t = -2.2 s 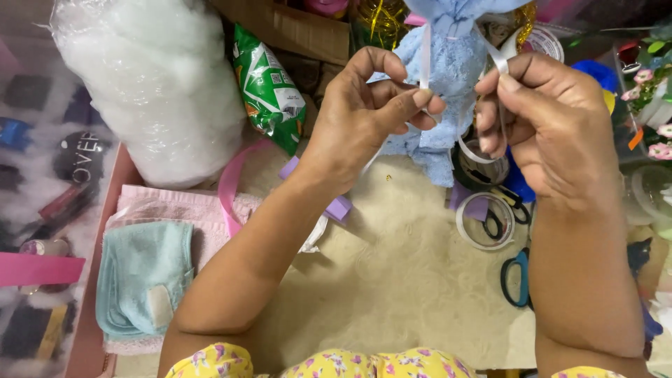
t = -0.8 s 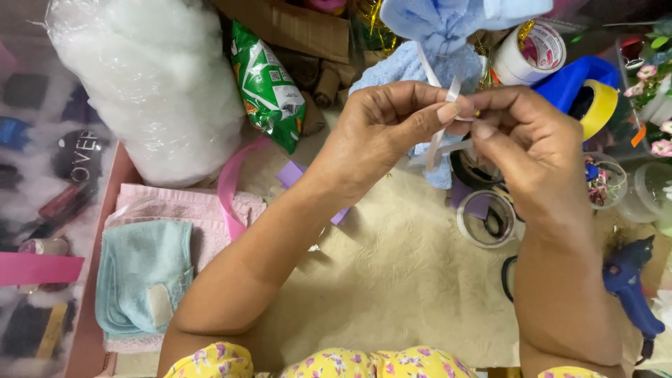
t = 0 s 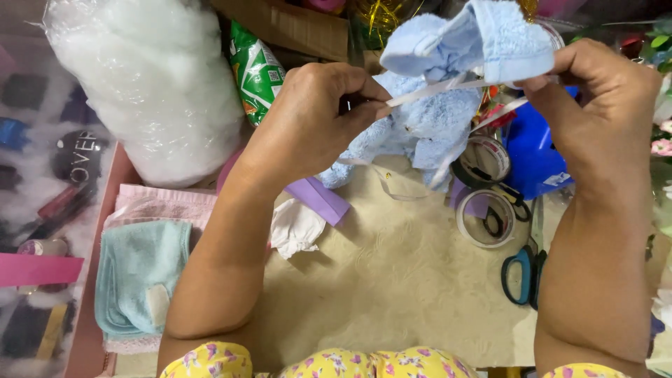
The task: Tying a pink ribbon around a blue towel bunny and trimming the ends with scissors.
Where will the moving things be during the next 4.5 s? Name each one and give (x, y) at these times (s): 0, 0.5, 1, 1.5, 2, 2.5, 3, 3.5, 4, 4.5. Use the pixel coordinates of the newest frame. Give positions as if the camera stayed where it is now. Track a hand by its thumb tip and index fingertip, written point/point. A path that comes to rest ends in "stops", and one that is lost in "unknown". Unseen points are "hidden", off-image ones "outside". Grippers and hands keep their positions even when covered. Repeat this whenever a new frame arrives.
blue towel bunny: (441, 100) (438, 99) (417, 125) (420, 156) (399, 180) (399, 176) (400, 166) (414, 112) (416, 100) (428, 97)
thin pale pink ribbon: (446, 86) (433, 97) (449, 182) (422, 85) (452, 125) (406, 69) (399, 63) (360, 37) (445, 108) (445, 72)
left hand: (383, 108)/(383, 111) (375, 113)/(370, 118) (344, 87)/(351, 90) (419, 94)/(435, 63) (433, 121)/(426, 122) (428, 94)/(427, 116) (415, 81)/(429, 88) (390, 49)/(395, 61) (383, 46)/(392, 42) (397, 56)/(404, 50)
right hand: (524, 68)/(528, 81) (512, 87)/(505, 54) (499, 97)/(488, 97) (488, 103)/(475, 107) (420, 95)/(422, 109) unknown

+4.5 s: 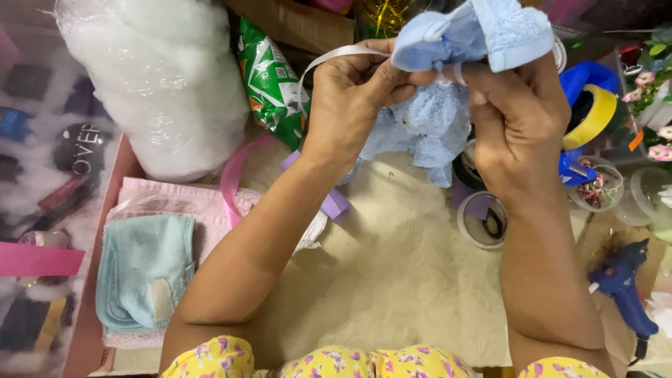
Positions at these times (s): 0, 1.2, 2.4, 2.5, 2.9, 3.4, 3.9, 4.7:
blue towel bunny: (436, 97) (463, 86) (458, 91) (456, 91) (451, 81) (465, 80) (473, 100) (465, 40)
thin pale pink ribbon: (454, 72) (404, 103) (405, 96) (403, 96) (448, 65) (496, 67) (499, 84) (479, 91)
left hand: (407, 55)/(413, 50) (435, 91)/(446, 82) (433, 86)/(441, 81) (430, 86)/(440, 82) (422, 70)/(434, 54) (449, 88)/(461, 69) (475, 61)/(493, 53) (462, 83)/(492, 57)
right hand: (476, 81)/(463, 67) (583, 21)/(554, 23) (580, 1)/(552, 20) (598, 1)/(563, 24) outside/(627, 3) (519, 97)/(495, 97) (503, 115)/(473, 107) (487, 95)/(479, 92)

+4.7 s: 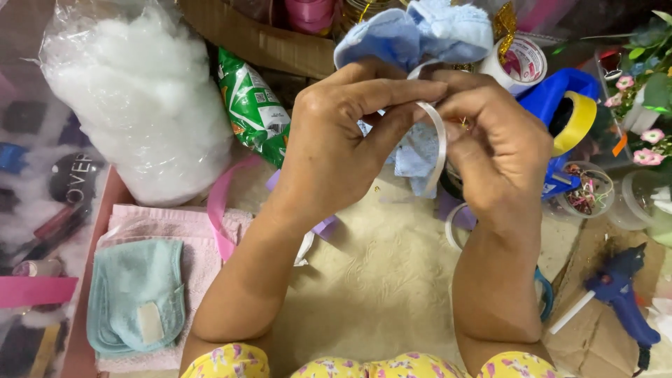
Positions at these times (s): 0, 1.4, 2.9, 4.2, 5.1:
blue towel bunny: (415, 68) (414, 85) (410, 76) (395, 106) (404, 110)
thin pale pink ribbon: (433, 116) (419, 111) (400, 110) (389, 91) (406, 91)
left hand: (416, 108)/(439, 84) (368, 132)/(416, 114) (380, 110)/(389, 126) (357, 113)/(339, 122) (268, 119)/(253, 117)
right hand: (440, 120)/(435, 115) (430, 107)/(428, 102) (424, 122)/(406, 138) (445, 95)/(442, 61) (507, 67)/(484, 88)

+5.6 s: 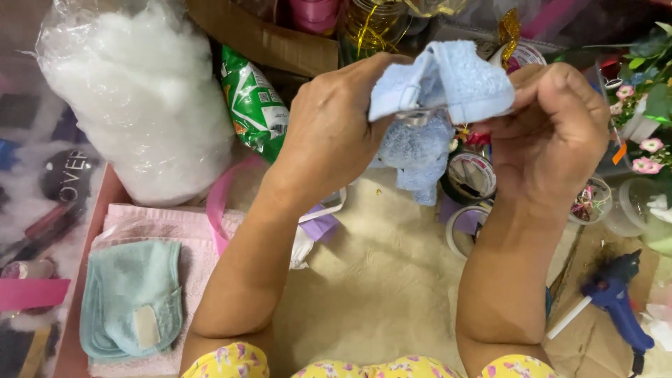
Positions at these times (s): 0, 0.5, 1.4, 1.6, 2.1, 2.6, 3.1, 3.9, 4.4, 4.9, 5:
blue towel bunny: (420, 121) (417, 122) (415, 116) (420, 113) (417, 119) (415, 117) (422, 119) (432, 106) stops
thin pale pink ribbon: (418, 113) (417, 111) (410, 121) (415, 114) (417, 117) (419, 107) (417, 117) (434, 103) (448, 82) (449, 86) (454, 82)
left hand: (393, 111)/(407, 62) (395, 109)/(401, 64) (418, 139)/(371, 114) (418, 125)/(379, 109) (400, 127)/(376, 115) (384, 108)/(352, 112) (394, 135)/(378, 122) (427, 96)/(409, 120) (431, 86)/(433, 88) stops
right hand: (541, 81)/(521, 102) (573, 61)/(551, 105) (438, 111)/(442, 109) (442, 116)/(449, 98) (448, 106)/(449, 85) (465, 87)/(460, 111) (453, 96)/(446, 85) (446, 121)/(436, 125) (478, 108)/(459, 105) (475, 107)/(463, 100) (481, 101)/(474, 98)

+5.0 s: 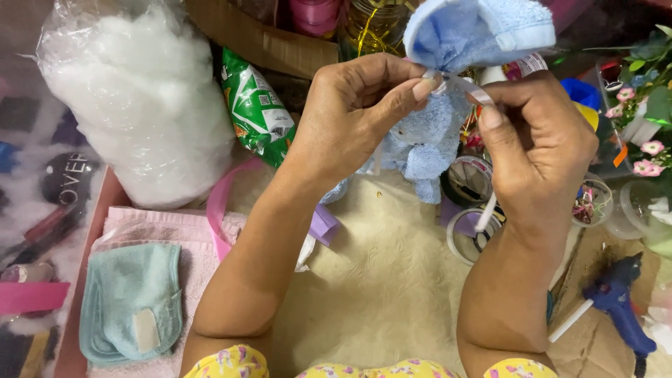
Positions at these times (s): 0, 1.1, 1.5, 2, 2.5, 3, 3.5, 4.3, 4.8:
blue towel bunny: (435, 107) (430, 123) (428, 126) (430, 129) (424, 133) (426, 126) (426, 125) (430, 88) (434, 84)
thin pale pink ribbon: (457, 84) (440, 81) (435, 77) (433, 83) (421, 79) (416, 84) (417, 91) (409, 106) (437, 116)
left hand: (433, 85)/(433, 84) (440, 97)/(440, 89) (428, 94)/(430, 93) (416, 105)/(423, 99) (434, 102)/(429, 85) (422, 92)/(409, 109) (418, 103)/(377, 121) (423, 119)/(381, 133) (423, 92)/(431, 119)
right hand: (484, 103)/(476, 100) (449, 98)/(443, 96) (443, 99)/(436, 98) (442, 101)/(444, 101) (433, 101)/(431, 101) (448, 96)/(441, 99) (448, 94)/(441, 95) (440, 107)/(431, 100) (447, 104)/(442, 111)

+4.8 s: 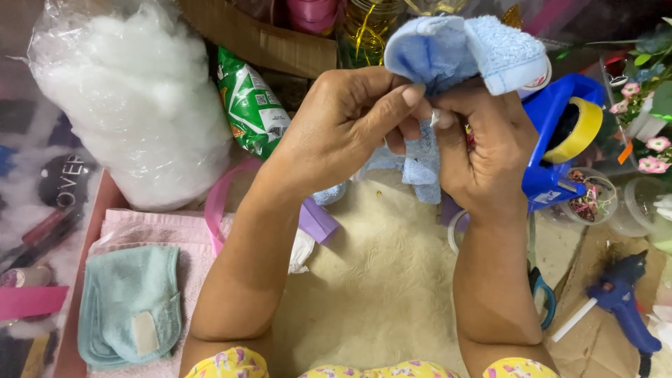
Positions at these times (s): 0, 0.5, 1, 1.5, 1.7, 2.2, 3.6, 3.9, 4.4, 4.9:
blue towel bunny: (430, 84) (413, 117) (451, 80) (439, 89) (441, 92) (443, 96) (444, 120) (444, 126) (442, 109) (434, 111)
thin pale pink ribbon: (435, 118) (424, 125) (455, 114) (446, 110) (444, 115) (438, 115) (448, 96) (451, 95) (454, 93) (446, 91)
left hand: (419, 93)/(428, 121) (408, 78)/(434, 95) (455, 119)/(451, 117) (445, 146)/(442, 156) (435, 138)/(405, 157) (425, 126)/(419, 110) (441, 104)/(443, 95) (448, 104)/(449, 89) (433, 97)/(434, 95) (403, 88)/(407, 91)
right hand: (445, 105)/(440, 112) (430, 114)/(424, 114) (445, 109)/(446, 116) (457, 107)/(448, 114) (446, 113)/(449, 123) (453, 115)/(451, 115) (460, 101)/(463, 102) (462, 102)/(464, 101) (488, 95)/(493, 98) (500, 89)/(498, 77)

